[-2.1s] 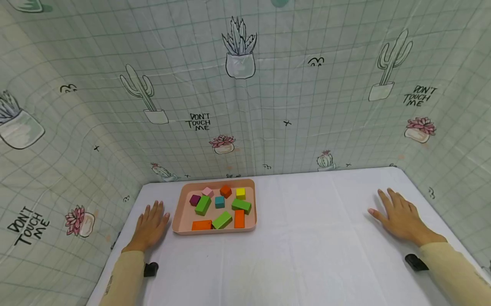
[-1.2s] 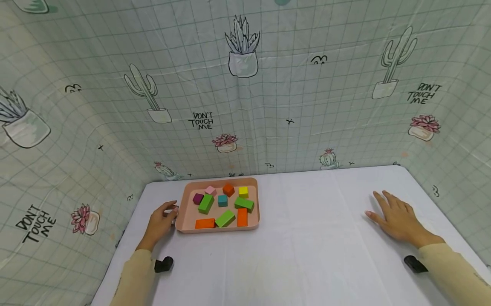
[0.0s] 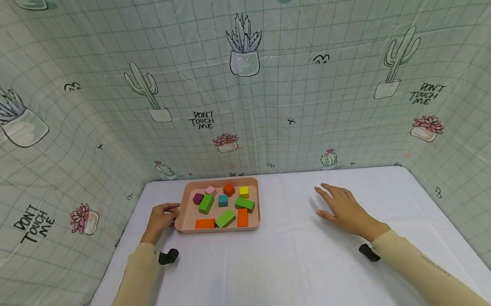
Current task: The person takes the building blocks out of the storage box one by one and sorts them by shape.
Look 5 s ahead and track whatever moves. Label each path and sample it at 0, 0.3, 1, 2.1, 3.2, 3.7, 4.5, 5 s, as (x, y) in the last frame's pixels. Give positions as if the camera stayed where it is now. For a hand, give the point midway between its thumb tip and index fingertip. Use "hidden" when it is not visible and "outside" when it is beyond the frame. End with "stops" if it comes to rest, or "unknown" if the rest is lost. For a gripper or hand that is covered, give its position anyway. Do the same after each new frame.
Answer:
green rectangular block: (245, 205) (245, 205) (245, 205) (245, 205) (242, 205) (246, 205) (273, 189) (283, 191)
right hand: (317, 199) (306, 199) (280, 201) (249, 201) (243, 204) (246, 205) (273, 188) (284, 190)

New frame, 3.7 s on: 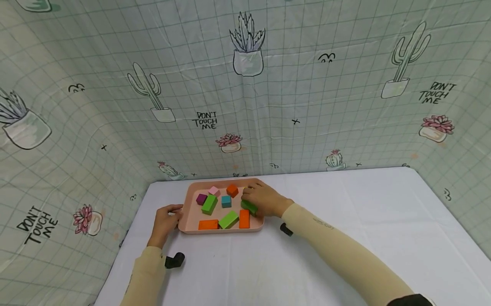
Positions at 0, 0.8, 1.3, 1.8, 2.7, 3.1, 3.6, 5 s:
green rectangular block: (249, 207) (277, 190) (287, 192) stops
right hand: (250, 206) (276, 189) (288, 191) (288, 192) (284, 189) (268, 187) (252, 189) (248, 194)

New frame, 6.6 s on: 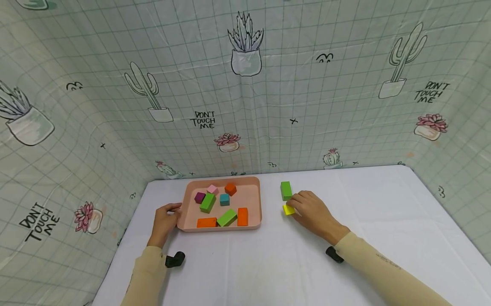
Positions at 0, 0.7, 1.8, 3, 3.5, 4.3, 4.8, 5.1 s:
yellow cube: (288, 209) (290, 217) hidden hidden hidden (292, 219) stops
orange rectangular block: (242, 217) (242, 217) (242, 217) (242, 216) (242, 216) (264, 201) (292, 191) (303, 189)
right hand: (291, 208) (293, 215) (258, 208) (245, 214) (243, 213) (266, 200) (294, 190) (304, 189)

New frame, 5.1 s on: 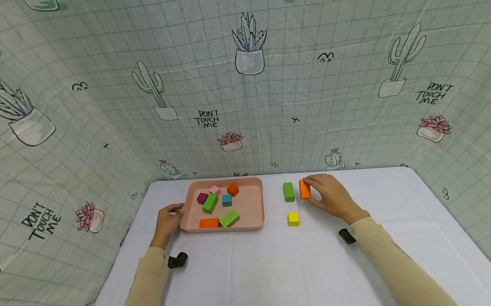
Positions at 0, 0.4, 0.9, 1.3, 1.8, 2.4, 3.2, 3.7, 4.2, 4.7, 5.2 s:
right hand: (306, 189) (309, 189) (307, 190) (306, 190) (305, 190) (305, 190) (296, 190) (284, 192) (264, 196) (250, 204) (237, 212)

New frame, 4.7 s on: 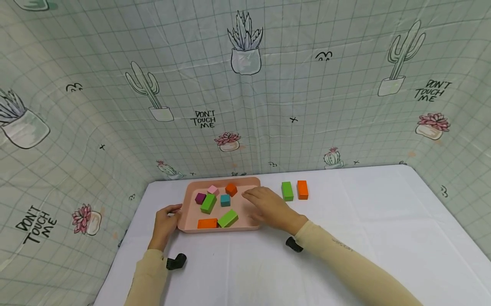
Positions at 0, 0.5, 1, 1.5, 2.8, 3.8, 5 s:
green rectangular block: (228, 219) (228, 219) (228, 219) (230, 221) (235, 219) (248, 203) (317, 184)
right hand: (248, 204) (235, 212) (234, 217) (234, 218) (236, 218) (248, 203) (317, 184)

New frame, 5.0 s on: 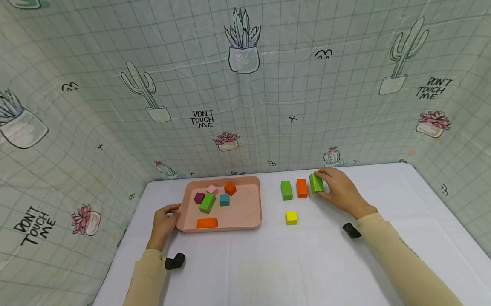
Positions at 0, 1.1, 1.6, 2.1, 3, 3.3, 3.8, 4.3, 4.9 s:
right hand: (316, 183) (315, 188) (315, 186) (300, 188) (260, 205) (250, 209) (234, 215) (223, 218) (212, 218)

